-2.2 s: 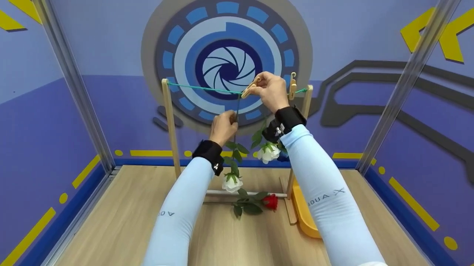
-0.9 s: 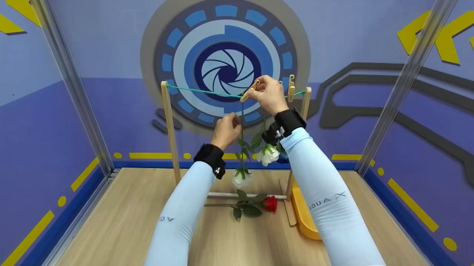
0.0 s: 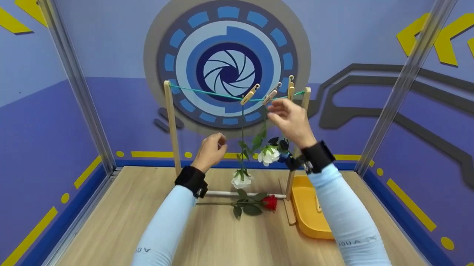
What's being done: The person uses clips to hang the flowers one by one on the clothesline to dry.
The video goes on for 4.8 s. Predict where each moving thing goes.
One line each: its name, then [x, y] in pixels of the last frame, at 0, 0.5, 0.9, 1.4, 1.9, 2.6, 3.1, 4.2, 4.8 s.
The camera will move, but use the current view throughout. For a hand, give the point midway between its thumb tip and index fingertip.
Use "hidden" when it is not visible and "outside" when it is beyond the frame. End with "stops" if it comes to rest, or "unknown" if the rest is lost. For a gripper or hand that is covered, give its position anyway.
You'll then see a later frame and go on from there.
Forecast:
left hand: [231, 146] [230, 166] [225, 183] [225, 206] [234, 212] [243, 218] [250, 222] [260, 228] [259, 228]
right hand: [272, 113] [282, 154] [287, 179] [289, 203] [292, 207] [302, 210] [313, 214] [317, 210] [311, 206]

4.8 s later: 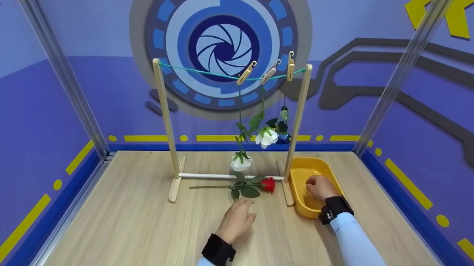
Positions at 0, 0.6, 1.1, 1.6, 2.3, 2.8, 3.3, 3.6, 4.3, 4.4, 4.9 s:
beige clip with hook: hidden [289, 179] [272, 189] [258, 194] [253, 198] [256, 199] [259, 201] [261, 200] [267, 196] stops
left hand: [257, 210] [257, 210] [261, 207] [262, 207] [255, 205] [257, 206] [261, 209] [259, 206] [232, 193] [230, 193] [227, 192]
right hand: [309, 188] [290, 185] [273, 196] [261, 202] [259, 201] [262, 196] [260, 201] [262, 201] [266, 199] stops

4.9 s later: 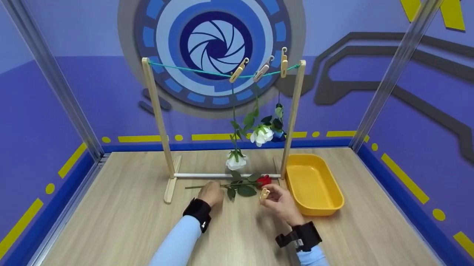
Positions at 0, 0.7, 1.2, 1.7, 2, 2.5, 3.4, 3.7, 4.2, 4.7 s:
red rose with leafy stem: [237, 185] [236, 189] [228, 207] [227, 200] [222, 193] [216, 180] [210, 152] [212, 146] [214, 137] [215, 133]
beige clip with hook: [264, 194] [265, 194] [265, 194] [265, 194] [265, 194] [265, 194] [252, 169] [245, 147] [232, 105] [226, 73]
left hand: [223, 191] [222, 193] [218, 195] [215, 188] [212, 180] [208, 162] [211, 141] [212, 133] [214, 122] [216, 118]
right hand: [264, 198] [264, 198] [264, 198] [264, 198] [264, 198] [264, 198] [251, 171] [244, 149] [233, 106] [227, 75]

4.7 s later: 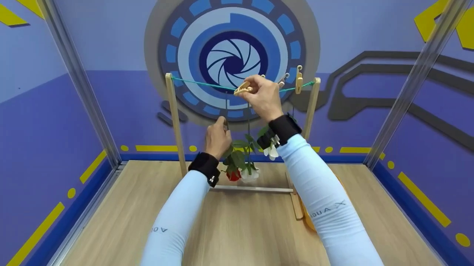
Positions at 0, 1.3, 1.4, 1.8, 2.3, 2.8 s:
left hand: [231, 131] [235, 121] stops

